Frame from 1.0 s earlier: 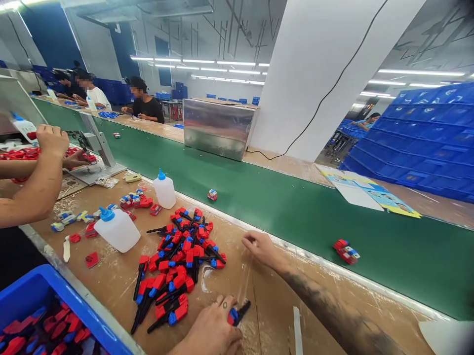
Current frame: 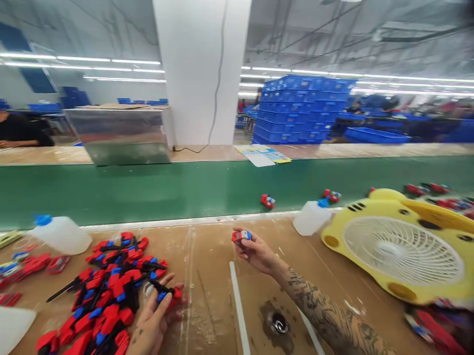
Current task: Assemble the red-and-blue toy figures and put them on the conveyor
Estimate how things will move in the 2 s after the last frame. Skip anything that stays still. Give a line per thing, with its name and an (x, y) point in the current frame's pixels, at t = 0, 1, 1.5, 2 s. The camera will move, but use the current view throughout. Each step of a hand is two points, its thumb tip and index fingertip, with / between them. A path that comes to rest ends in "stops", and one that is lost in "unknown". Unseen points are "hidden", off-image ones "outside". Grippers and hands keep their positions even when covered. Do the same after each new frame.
red-and-blue toy body: (241, 238) (297, 252) (305, 252) (298, 251)
red-and-blue toy arm with black barrel: (167, 293) (295, 337) (264, 267) (259, 249)
left hand: (173, 291)/(169, 274) (292, 337)/(298, 348) (270, 279)/(263, 264) (267, 258)/(256, 245)
right hand: (243, 241)/(235, 229) (269, 256)/(269, 241) (286, 253)/(275, 243) (278, 257)/(273, 242)

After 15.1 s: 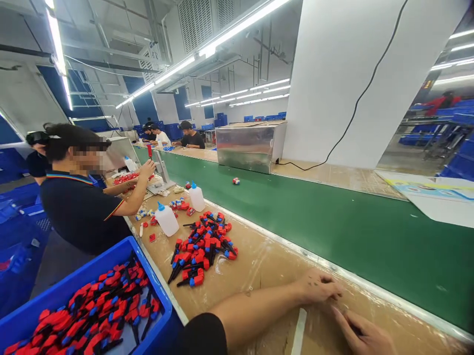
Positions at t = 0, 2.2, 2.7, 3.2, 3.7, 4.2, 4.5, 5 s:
red-and-blue toy body: (236, 181) (236, 181) (247, 185) (252, 183) (386, 299) outside outside outside
red-and-blue toy arm with black barrel: hidden (299, 252) (302, 254) (306, 257) (309, 260) outside outside outside
left hand: (343, 288)/(341, 296) (302, 258)/(307, 253) unknown
right hand: (333, 310)/(351, 338) (281, 205)/(286, 211) (253, 190)/(252, 186) (262, 195)/(261, 190) (395, 319)/(391, 304) (420, 337)/(409, 316) (419, 339)/(407, 317) (404, 344)/(395, 314)

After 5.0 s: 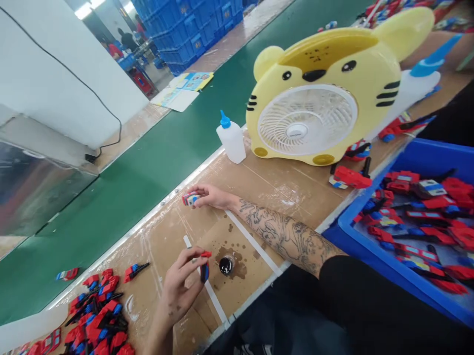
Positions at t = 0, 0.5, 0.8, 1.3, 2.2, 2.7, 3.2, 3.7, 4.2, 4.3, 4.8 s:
red-and-blue toy body: (190, 199) (179, 218) (179, 218) (179, 209) (168, 177) (159, 183) stops
red-and-blue toy arm with black barrel: (204, 266) (158, 232) (166, 225) (170, 205) (167, 171) (161, 177) stops
red-and-blue toy body: (68, 274) (68, 274) (68, 274) (68, 274) (68, 274) (68, 274) (68, 274) (68, 274) (139, 219) (148, 217) (210, 198)
red-and-blue toy arm with black barrel: (134, 271) (134, 271) (134, 271) (134, 271) hidden hidden (142, 254) (128, 260) (128, 256) (129, 256) (132, 257)
left hand: (201, 273)/(207, 260) (172, 233)/(164, 221) (179, 226)/(172, 215) unknown
right hand: (195, 207)/(188, 195) (196, 222)/(186, 206) (195, 225)/(185, 208) (192, 211)/(183, 198) (195, 206)/(195, 200) (193, 207)/(199, 204) (192, 207)/(199, 200) (121, 239)/(120, 232) (116, 244)/(111, 241) (120, 244)/(108, 241) (191, 201)/(192, 200)

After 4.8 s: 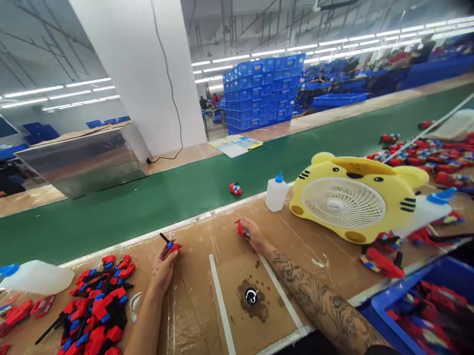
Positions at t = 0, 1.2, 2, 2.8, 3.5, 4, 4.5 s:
red-and-blue toy body: (241, 229) (248, 221) (237, 229) (232, 194) (219, 197) (219, 197) hidden
red-and-blue toy arm with black barrel: (171, 246) (248, 275) (227, 226) (230, 188) (220, 193) (220, 193) hidden
left hand: (179, 249)/(176, 240) (238, 283)/(251, 275) (233, 233)/(229, 226) (236, 199)/(229, 188) (220, 212)/(215, 198) outside unknown
right hand: (238, 221)/(235, 221) (245, 231)/(240, 218) (235, 241)/(232, 223) (243, 219)/(250, 205) (248, 214)/(248, 211) unknown

